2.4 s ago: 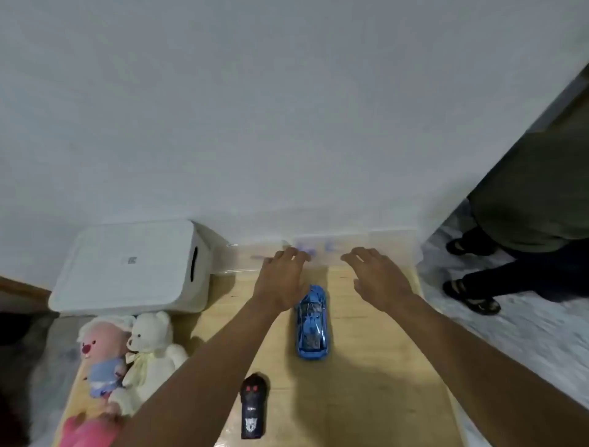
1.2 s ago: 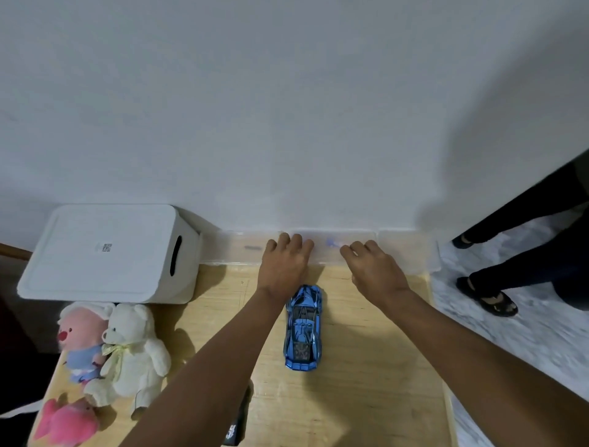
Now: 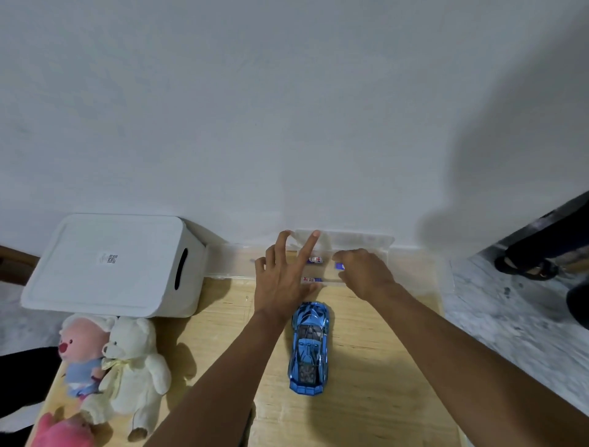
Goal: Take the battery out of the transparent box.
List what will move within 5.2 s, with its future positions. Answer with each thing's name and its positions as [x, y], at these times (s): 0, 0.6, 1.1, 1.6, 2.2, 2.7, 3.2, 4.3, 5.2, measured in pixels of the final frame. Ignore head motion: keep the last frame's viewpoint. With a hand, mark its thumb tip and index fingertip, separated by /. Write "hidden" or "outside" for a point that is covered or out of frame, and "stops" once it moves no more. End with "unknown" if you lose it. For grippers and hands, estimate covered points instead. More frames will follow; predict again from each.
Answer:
bunch of blue batteries: [324, 266] [314, 277] [318, 274] [310, 273] [337, 278] [345, 307] [344, 311] [345, 303] [348, 326]
transparent box with hinged lid: [339, 255] [341, 253] [342, 251] [345, 252] [341, 255] [342, 260] [341, 261] [340, 261] [341, 267]
left hand: [322, 286]/[309, 229] [321, 286]/[307, 230] [320, 285]/[306, 230] [320, 287]/[307, 230] [319, 286]/[306, 231] [322, 285]/[309, 232] [319, 283]/[310, 233] [317, 282]/[310, 234] [305, 289]/[308, 272]
right hand: [344, 269]/[337, 261] [315, 263]/[311, 258] [319, 268]/[316, 255] [311, 273]/[320, 270] [335, 280]/[344, 273] [357, 307]/[353, 293] [346, 312]/[342, 299] [358, 312]/[351, 299] [369, 289]/[365, 280]

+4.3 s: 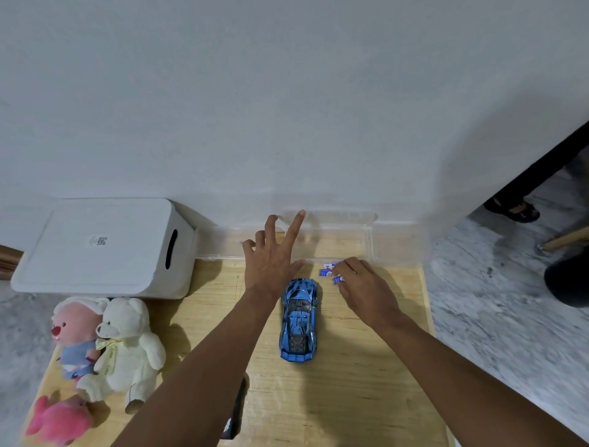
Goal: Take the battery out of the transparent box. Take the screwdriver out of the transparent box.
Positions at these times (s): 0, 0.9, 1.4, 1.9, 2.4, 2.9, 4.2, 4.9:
bunch of blue batteries: [331, 273] [341, 301] stops
transparent box with hinged lid: [227, 243] [227, 243] [227, 243] [227, 243] [226, 242] [227, 239] [234, 233] [231, 234]
left hand: [306, 258]/[297, 211] [294, 265]/[296, 249] [293, 254]/[298, 233] [208, 264]/[216, 240] [203, 256]/[215, 240] [205, 258]/[215, 243] [237, 246]/[215, 210] [236, 252]/[212, 212]
right hand: [345, 285]/[338, 273] [355, 263]/[350, 254] [350, 258]/[345, 254] [265, 261]/[253, 242] [277, 275]/[259, 254] [270, 270]/[260, 256] [259, 248]/[256, 214] [260, 249]/[253, 249]

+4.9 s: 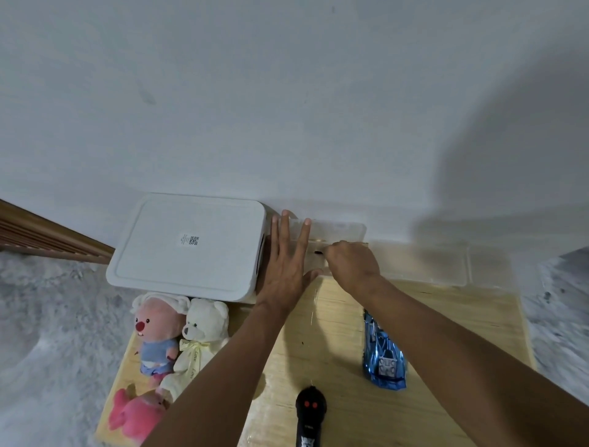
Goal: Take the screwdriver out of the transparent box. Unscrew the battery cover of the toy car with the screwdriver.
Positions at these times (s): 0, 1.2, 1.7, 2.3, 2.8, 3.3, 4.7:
blue toy car: [382, 352] [382, 352] [382, 352] [382, 352] [385, 343] [364, 322] [346, 308]
small black screwdriver: [319, 253] [358, 237] [350, 257] [390, 288] [418, 352] [420, 319] [390, 260]
transparent box with hinged lid: [323, 244] [324, 255] [319, 256] [300, 269] stops
left hand: [326, 264]/[302, 218] [328, 268]/[305, 224] [324, 286]/[303, 242] [335, 297]/[329, 269] [387, 364]/[380, 320] [360, 318]/[357, 298] [355, 336]/[338, 291]
right hand: [343, 260]/[334, 259] [352, 238]/[348, 227] [339, 270]/[340, 257] [376, 296]/[372, 277] [405, 363]/[399, 339] [379, 330]/[392, 299] [384, 268]/[358, 266]

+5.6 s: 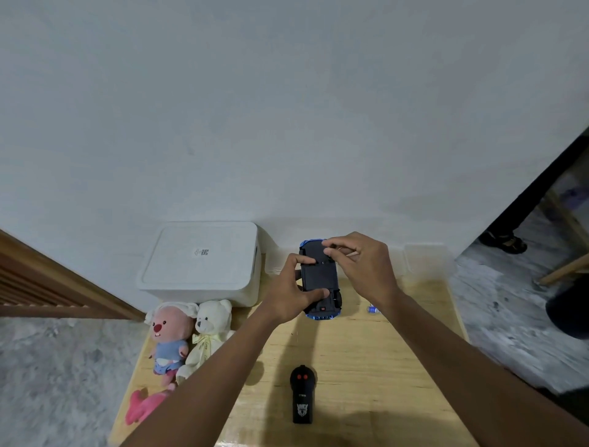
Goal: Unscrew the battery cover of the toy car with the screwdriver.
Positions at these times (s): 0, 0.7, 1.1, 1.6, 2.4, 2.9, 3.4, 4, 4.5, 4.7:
blue toy car: [320, 279] [320, 281] [322, 281] [324, 280] [324, 283] [326, 282] [327, 285] [327, 284] [329, 304] [329, 313]
small black screwdriver: [333, 248] [328, 250] [328, 250] [331, 248] [333, 248] [336, 249] [337, 249] [338, 243] [369, 336] [365, 347]
left hand: [327, 292]/[312, 263] [327, 293]/[312, 264] [329, 294]/[312, 265] [331, 294]/[314, 264] [331, 296]/[315, 266] [332, 296]/[317, 266] [334, 296]/[318, 267] [333, 297]/[318, 268] [333, 318]/[321, 289] [330, 332]/[321, 299]
right hand: [329, 250]/[325, 244] [326, 248]/[325, 245] [329, 245]/[325, 239] [330, 245]/[328, 240] [335, 246]/[329, 238] [339, 251]/[335, 245] [334, 247]/[335, 242] [337, 243]/[339, 235] [365, 329]/[364, 322] [361, 339]/[361, 332]

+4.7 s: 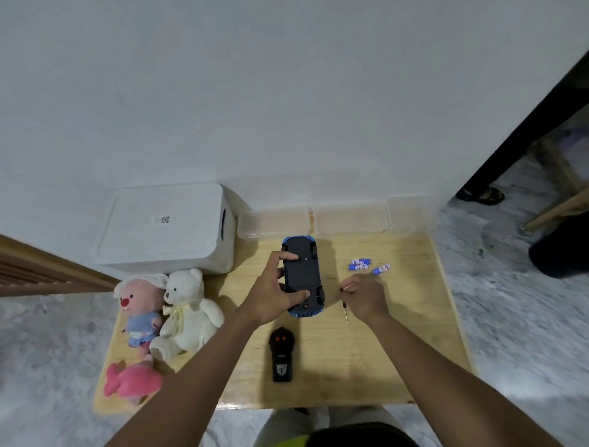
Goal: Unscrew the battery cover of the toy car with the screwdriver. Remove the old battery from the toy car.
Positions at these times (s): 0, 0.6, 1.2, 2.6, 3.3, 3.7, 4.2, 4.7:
blue toy car: [302, 276] [305, 273] [309, 271] [322, 279] [325, 271] [316, 258] stops
black battery cover: [302, 274] [304, 270] [308, 269] [373, 304] [365, 311] stops
bunch of blue batteries: hidden hidden hidden [324, 274] [324, 274] [320, 260] [314, 256] [356, 227]
left hand: [306, 295]/[295, 262] [307, 294]/[299, 260] [311, 296]/[301, 248] [321, 306]/[315, 258] [329, 299]/[315, 249] [333, 291]/[312, 243] [328, 285]/[306, 236] [322, 289]/[299, 235]
right hand: [341, 298]/[340, 291] [310, 277]/[306, 247] [311, 284]/[305, 253] [377, 307]/[375, 294] [329, 268]/[335, 265] [316, 255]/[329, 252] [311, 249]/[322, 246] [347, 228]/[338, 224]

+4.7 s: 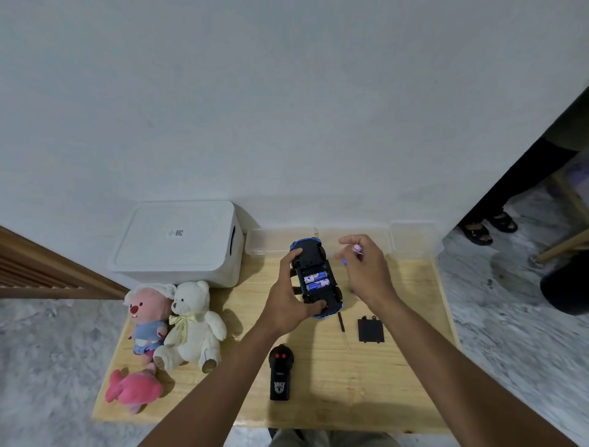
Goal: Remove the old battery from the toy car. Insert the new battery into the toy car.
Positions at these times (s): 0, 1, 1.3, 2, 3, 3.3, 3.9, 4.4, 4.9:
blue toy car: [316, 277] [313, 276] [314, 278] [312, 270] [297, 261] [300, 264] [307, 272] [306, 295] [303, 298]
bunch of blue batteries: [357, 249] [321, 277] [316, 280] [311, 276] [313, 263] [312, 260] [338, 280] [332, 300] [391, 267]
left hand: [322, 308]/[303, 253] [325, 308]/[308, 249] [319, 306]/[306, 251] [320, 299]/[302, 243] [305, 295]/[286, 240] [312, 294]/[291, 242] [310, 297]/[298, 244] [303, 319]/[299, 268] [327, 272]/[320, 238]
right hand: [349, 250]/[340, 245] [313, 277]/[317, 275] [311, 283]/[308, 274] [317, 264]/[337, 283] [299, 265]/[313, 266] [298, 258]/[307, 253] [312, 289]/[320, 243] [313, 308]/[320, 268] [377, 262]/[370, 266]

